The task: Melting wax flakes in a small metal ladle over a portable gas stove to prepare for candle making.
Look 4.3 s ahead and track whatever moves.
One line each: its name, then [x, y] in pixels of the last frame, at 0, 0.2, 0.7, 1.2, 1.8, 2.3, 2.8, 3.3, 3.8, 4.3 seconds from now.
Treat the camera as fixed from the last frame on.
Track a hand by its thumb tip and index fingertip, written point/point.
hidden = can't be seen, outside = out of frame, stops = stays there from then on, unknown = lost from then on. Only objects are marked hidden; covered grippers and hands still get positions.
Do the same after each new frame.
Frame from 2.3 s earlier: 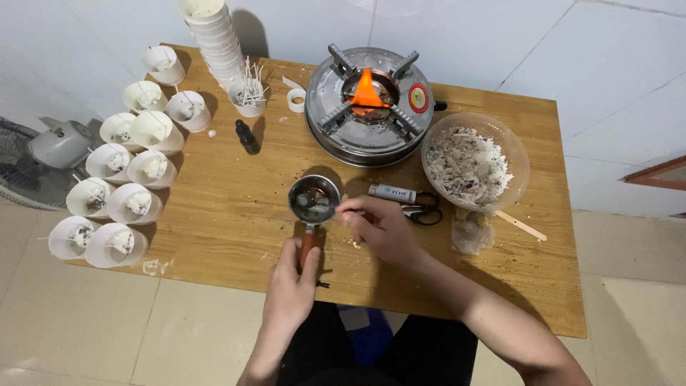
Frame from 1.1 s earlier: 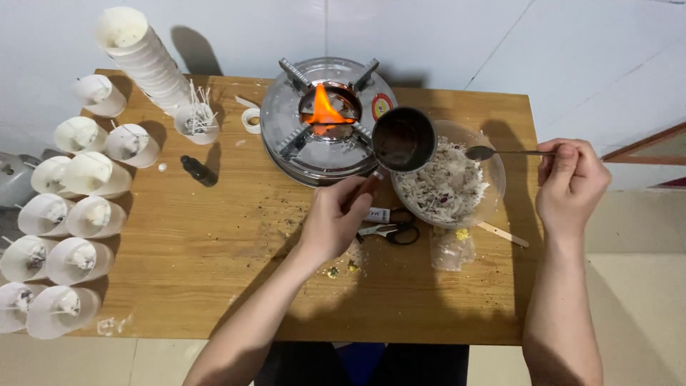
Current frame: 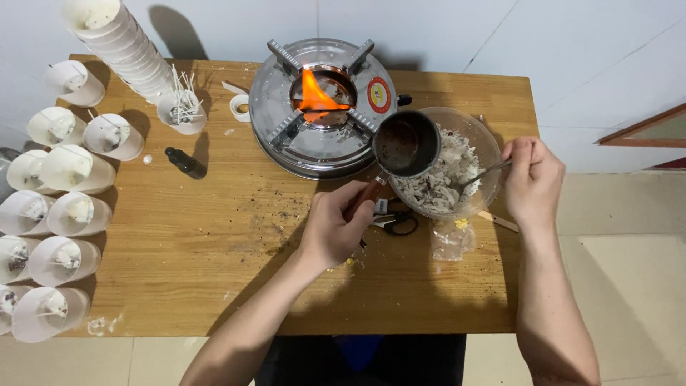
small metal ladle with wooden handle: [406, 145] [408, 144] [407, 147] [426, 172] [423, 165] [419, 162] [420, 161] [416, 155] stops
long metal spoon: [485, 174] [483, 173] [494, 171] [520, 160] [456, 168] [456, 168] [450, 158] [519, 152] [479, 168] [465, 175]
clear plastic bag with yellow bits: [452, 239] [452, 239] [452, 239] [452, 239] [452, 239] [450, 253] [454, 264] stops
left hand: [370, 201]/[376, 211] [370, 207]/[381, 204] [371, 199]/[383, 206] [386, 213]/[391, 227] [378, 210]/[392, 219] [376, 204]/[387, 219] [375, 206]/[391, 216] stops
right hand: [524, 138]/[503, 159] [517, 137]/[499, 162] [536, 131]/[520, 152] [598, 140]/[569, 156] [546, 167]/[517, 129] [454, 294]/[444, 268] [497, 165]/[486, 138] [590, 143]/[557, 145] [508, 151]/[491, 163] [491, 163]/[475, 168]

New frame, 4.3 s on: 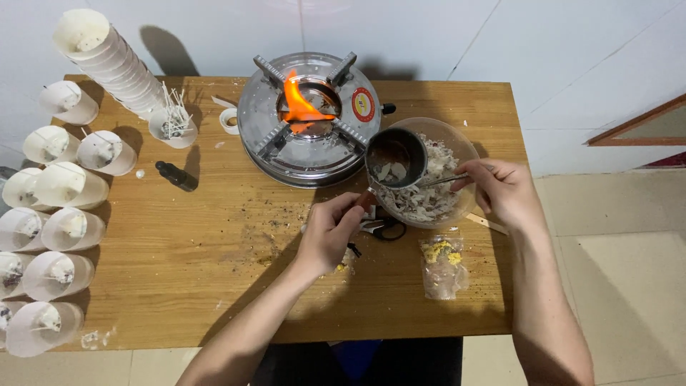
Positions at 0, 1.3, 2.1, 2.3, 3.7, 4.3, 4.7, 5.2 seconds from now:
small metal ladle with wooden handle: [396, 159] [407, 170] [404, 168] [401, 166] [396, 166] [398, 167] [400, 167] [393, 163]
long metal spoon: [448, 179] [443, 173] [433, 179] [433, 173] [440, 184] [445, 183] [445, 196] [503, 173]
right hand: [474, 167]/[459, 172] [480, 186]/[467, 184] [447, 206]/[446, 185] [457, 186]/[450, 173] [462, 185]/[452, 191] [473, 190]/[460, 194] [467, 193]/[457, 200] [550, 165]/[540, 175]

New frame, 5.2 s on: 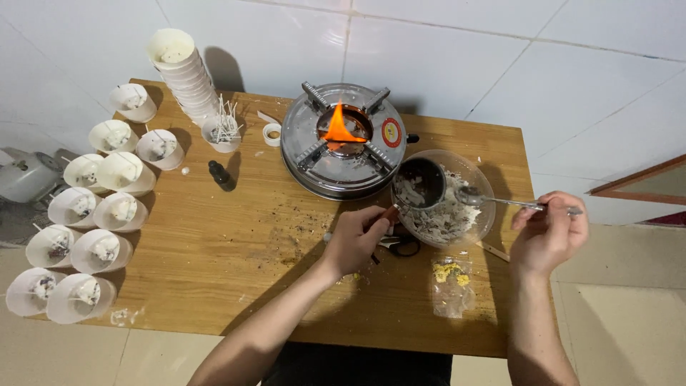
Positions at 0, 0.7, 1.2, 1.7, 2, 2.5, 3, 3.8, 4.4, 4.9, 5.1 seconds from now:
small metal ladle with wooden handle: [419, 183] [418, 184] [420, 186] [426, 189] [400, 191] [246, 204] [247, 230] [270, 191] [284, 184] [282, 186] [279, 201]
long metal spoon: [514, 203] [459, 241] [454, 230] stops
black dropper cap: [215, 168] [215, 168] [215, 168] [215, 168] [215, 168] [215, 168] [215, 168] [257, 135] [291, 140] [288, 138] [264, 136]
left hand: [388, 220]/[395, 229] [385, 223]/[393, 230] [388, 224]/[393, 236] [394, 226]/[396, 238] [367, 234]/[376, 243] [228, 267]/[245, 261] [230, 283]/[247, 285] [252, 243]/[268, 245] [266, 237]/[281, 239] [264, 239]/[279, 241] [258, 254]/[274, 260]
right hand: [557, 200]/[548, 208] [478, 291]/[468, 250] [512, 305]/[463, 272] [594, 294]/[529, 248] [484, 296]/[463, 289] [419, 234]/[412, 240] [221, 163]/[212, 150] [253, 137]/[251, 124] [293, 132]/[289, 124] [290, 130]/[283, 126] [255, 133]/[257, 140]

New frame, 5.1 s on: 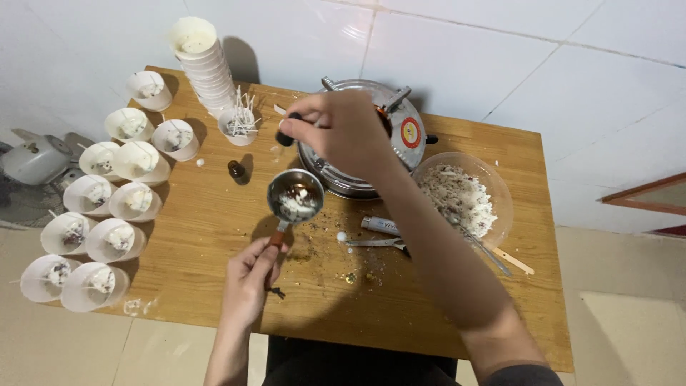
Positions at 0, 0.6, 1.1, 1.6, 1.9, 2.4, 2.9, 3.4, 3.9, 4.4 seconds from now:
small metal ladle with wooden handle: [296, 196] [281, 211] [284, 189] [324, 76] [343, 56] [330, 67] [324, 70] [336, 82] [355, 100] [360, 105]
long metal spoon: [481, 246] [481, 246] [481, 246] [481, 246] [481, 246] [481, 246] [481, 246] [481, 246] [484, 228] [529, 107]
black dropper cap: [287, 131] [231, 143] [231, 160] stops
left hand: [273, 249]/[289, 255] [261, 260]/[276, 268] [265, 244]/[280, 247] [304, 135]/[312, 154] [314, 113]/[317, 147] [303, 130]/[311, 155] [302, 131]/[311, 156] [313, 134]/[301, 173] [333, 150]/[320, 177] [339, 154]/[324, 182]
right hand: [280, 127]/[281, 134] [218, 143]/[219, 135] [330, 203]/[320, 173] [510, 263]/[522, 238] [521, 200]/[517, 185] [430, 144]/[426, 131] [431, 146]/[424, 133] [533, 205]/[531, 212] [498, 255]/[498, 246] [565, 128]/[550, 123]

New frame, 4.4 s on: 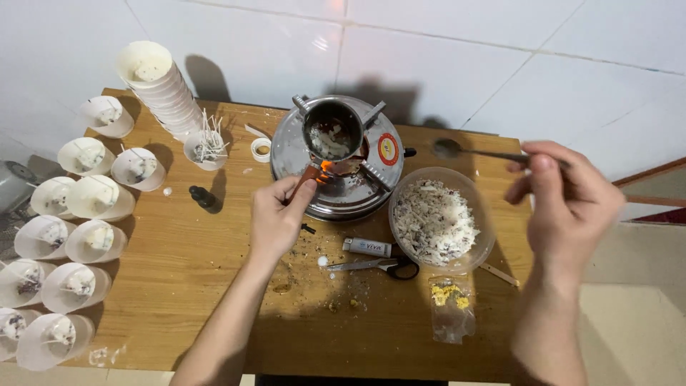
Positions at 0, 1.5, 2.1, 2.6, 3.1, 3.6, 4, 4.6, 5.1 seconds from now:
small metal ladle with wooden handle: [332, 131] [341, 139] stops
long metal spoon: [502, 155] [371, 157] [379, 139] [373, 147] [363, 154] [378, 137] [374, 150] stops
left hand: [313, 183]/[299, 214] [321, 194]/[327, 198] stops
right hand: [541, 154]/[526, 148] [391, 151]/[380, 151] [399, 144]/[387, 141] [393, 150]/[380, 148] [384, 155]/[373, 155] [399, 146]/[387, 142] [393, 149]/[382, 149] [393, 155]/[380, 152] [394, 150]/[386, 149]

